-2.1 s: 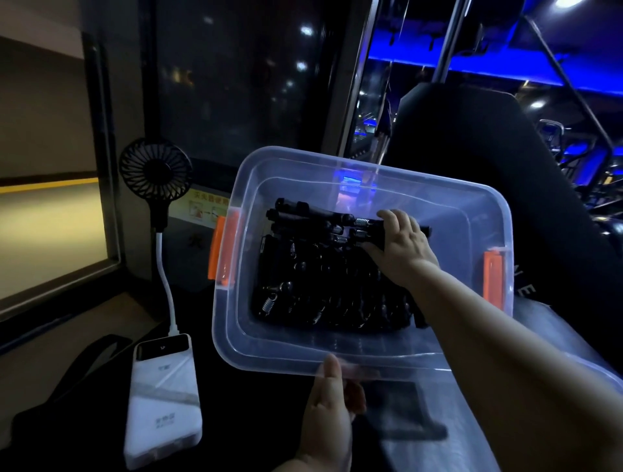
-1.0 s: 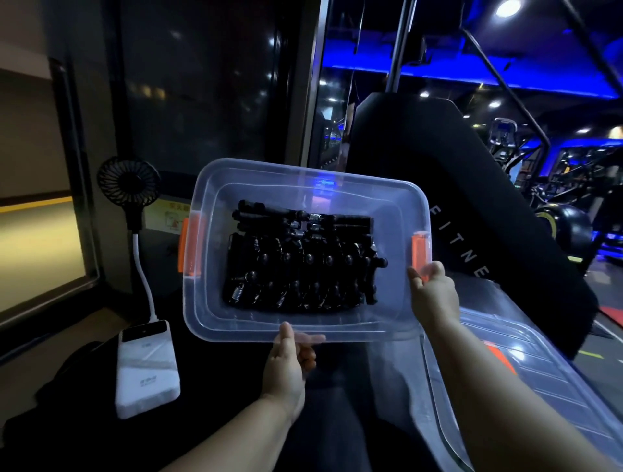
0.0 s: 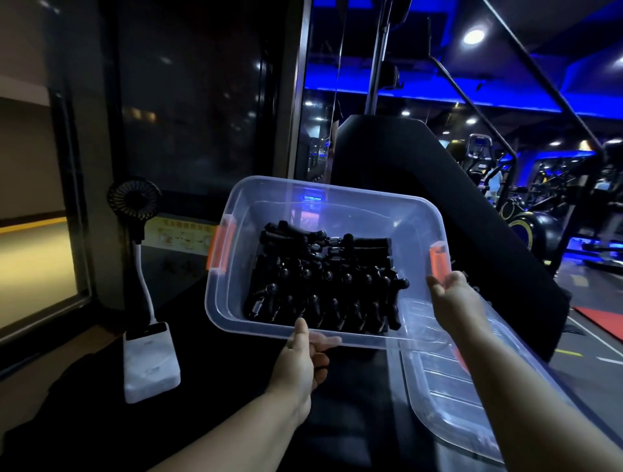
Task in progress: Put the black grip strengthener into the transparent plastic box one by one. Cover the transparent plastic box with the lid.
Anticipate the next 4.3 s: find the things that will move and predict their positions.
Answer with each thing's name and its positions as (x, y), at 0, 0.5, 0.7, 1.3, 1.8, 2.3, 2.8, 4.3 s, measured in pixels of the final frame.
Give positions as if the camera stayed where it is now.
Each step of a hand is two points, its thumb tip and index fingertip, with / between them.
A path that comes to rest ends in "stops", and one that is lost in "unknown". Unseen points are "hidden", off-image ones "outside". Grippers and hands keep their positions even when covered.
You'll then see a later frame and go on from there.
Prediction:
transparent plastic box with orange latches: (327, 268) (329, 266) (329, 265) (331, 258) (327, 261) (325, 265) (322, 253) (318, 245)
transparent lid with orange handle: (472, 375) (472, 375) (472, 375) (472, 375) (472, 375) (472, 375) (472, 375) (473, 350)
left hand: (300, 318)/(325, 335) (320, 312)/(339, 351) (312, 272)/(314, 304) (244, 234)/(221, 231) (246, 210)/(237, 230) (256, 224)/(247, 231) (253, 217)/(245, 234) (473, 268)/(456, 282)
right hand: (431, 278)/(442, 289) (431, 272)/(440, 284) (431, 270)/(441, 283) (426, 257)/(437, 278) (412, 234)/(421, 257) (396, 242)/(409, 259) (394, 235)/(408, 255) (483, 274)/(508, 294)

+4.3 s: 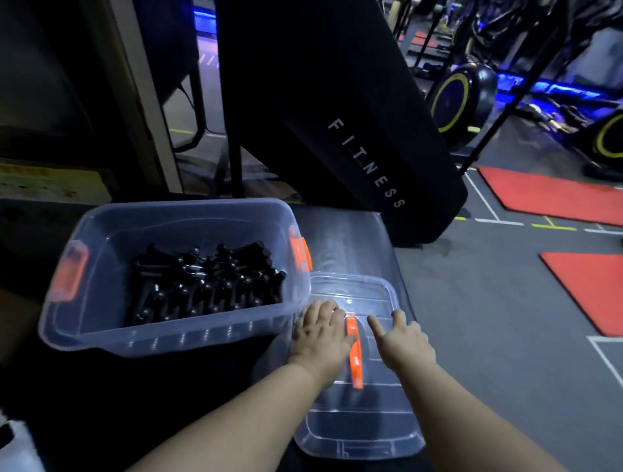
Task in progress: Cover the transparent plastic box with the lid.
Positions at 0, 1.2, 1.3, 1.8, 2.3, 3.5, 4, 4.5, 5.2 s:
transparent lid with orange handle: (354, 355) (382, 347) (392, 334) (371, 248) (282, 200) (225, 266) (225, 273) stops
left hand: (356, 336)/(342, 327) (357, 312)/(344, 311) (367, 299)/(354, 296) (339, 229)/(324, 227) (223, 213)/(208, 222) (58, 293)/(61, 309) (67, 269)/(36, 286) (75, 271)/(50, 284) (68, 268)/(52, 277)
right hand: (371, 313)/(393, 315) (412, 361)/(460, 353) (423, 349)/(472, 341) (444, 267)/(486, 272) (349, 246)/(364, 253) (290, 239)/(307, 226) (288, 246)/(303, 234) (289, 248)/(306, 240) (289, 247)/(305, 257)

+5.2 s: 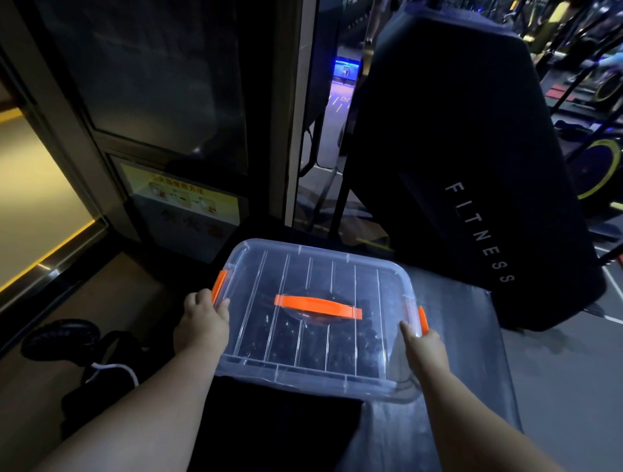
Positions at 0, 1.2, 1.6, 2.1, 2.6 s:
transparent plastic box with orange latches: (315, 329) (350, 331) (407, 333) stops
transparent lid with orange handle: (317, 311) (352, 313) (411, 317) stops
left hand: (224, 297)/(209, 299) (261, 293)/(247, 298) (326, 287)/(312, 290) (327, 292)/(312, 294) (327, 292)/(307, 293)
right hand: (403, 322)/(415, 335) (440, 331)/(451, 343) (499, 347)/(510, 361) (502, 343)/(512, 355) (505, 341)/(518, 354)

